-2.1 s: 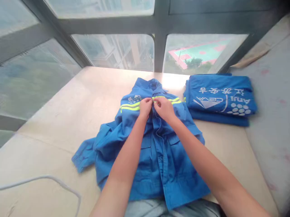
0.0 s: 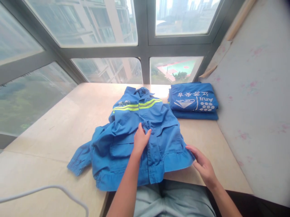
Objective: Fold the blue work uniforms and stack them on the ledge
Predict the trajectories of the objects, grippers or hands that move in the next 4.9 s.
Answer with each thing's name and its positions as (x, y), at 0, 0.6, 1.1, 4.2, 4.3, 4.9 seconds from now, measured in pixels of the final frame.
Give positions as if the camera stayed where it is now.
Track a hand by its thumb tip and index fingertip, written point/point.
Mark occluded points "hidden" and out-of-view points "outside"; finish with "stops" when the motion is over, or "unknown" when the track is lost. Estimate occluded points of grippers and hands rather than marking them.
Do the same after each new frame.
blue work jacket with yellow stripes: (141, 136) (142, 136) (143, 136) (118, 103) (130, 118) (134, 125)
left hand: (150, 130)/(141, 123) (143, 129)/(139, 127) (147, 129)/(143, 131) (19, 122)/(36, 123) (71, 149)/(81, 143) (92, 174)/(102, 161)
right hand: (191, 160)/(186, 148) (192, 153)/(191, 146) (194, 156)/(190, 147) (211, 101)/(199, 93) (196, 130)/(186, 123) (192, 150)/(184, 141)

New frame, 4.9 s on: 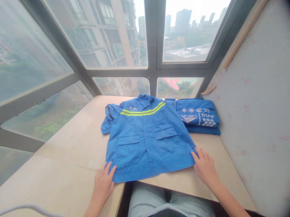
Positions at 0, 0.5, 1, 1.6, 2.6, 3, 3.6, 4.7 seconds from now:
blue work jacket with yellow stripes: (145, 136) (145, 135) (146, 135) (145, 135) (139, 138) (138, 138) (145, 136) hidden
left hand: (109, 178)/(116, 167) (147, 175)/(151, 168) (146, 177)/(150, 167) (150, 164)/(151, 156) (153, 146)/(150, 137) (150, 144)/(150, 140) (184, 139)/(188, 134) (146, 145)/(146, 137)
right hand: (197, 163)/(189, 154) (160, 172)/(157, 167) (158, 169)/(156, 171) (166, 159)/(162, 156) (161, 147)/(160, 147) (168, 119)/(170, 119) (233, 56)/(235, 71) unknown

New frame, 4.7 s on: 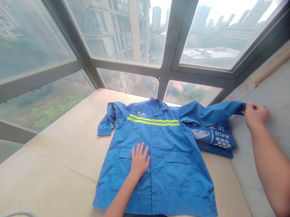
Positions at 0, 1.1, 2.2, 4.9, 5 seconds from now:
blue work jacket with yellow stripes: hidden (153, 151) (147, 151) (146, 146) (146, 146)
left hand: (147, 157)/(148, 147) (148, 155)/(149, 147) (142, 150)/(141, 142) unknown

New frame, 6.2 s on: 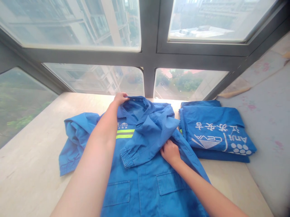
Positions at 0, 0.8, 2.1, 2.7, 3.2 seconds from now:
left hand: (130, 98)/(130, 98) (125, 109)/(126, 108) (129, 105)/(128, 104) (147, 107)/(146, 103) (144, 111)/(146, 104)

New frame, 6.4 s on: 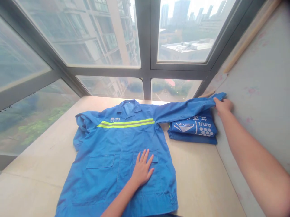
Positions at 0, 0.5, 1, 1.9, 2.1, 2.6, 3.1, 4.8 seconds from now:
blue work jacket with yellow stripes: (123, 154) (117, 153) (119, 152) (125, 148) (124, 150) (123, 150) (123, 150) (126, 144)
left hand: (152, 168)/(154, 156) (143, 162)/(145, 153) (162, 139)/(159, 130) unknown

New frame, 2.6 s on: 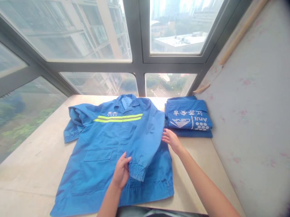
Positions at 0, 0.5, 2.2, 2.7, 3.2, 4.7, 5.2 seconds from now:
blue work jacket with yellow stripes: (118, 152) (118, 151) (121, 144) (119, 151) (118, 153) stops
left hand: (132, 158)/(134, 151) (135, 144)/(134, 141) unknown
right hand: (166, 130)/(163, 130) (159, 120)/(158, 122) (161, 124)/(159, 128) (161, 123)/(159, 126) (166, 173)/(161, 163) (160, 164)/(157, 156) (147, 133)/(146, 126)

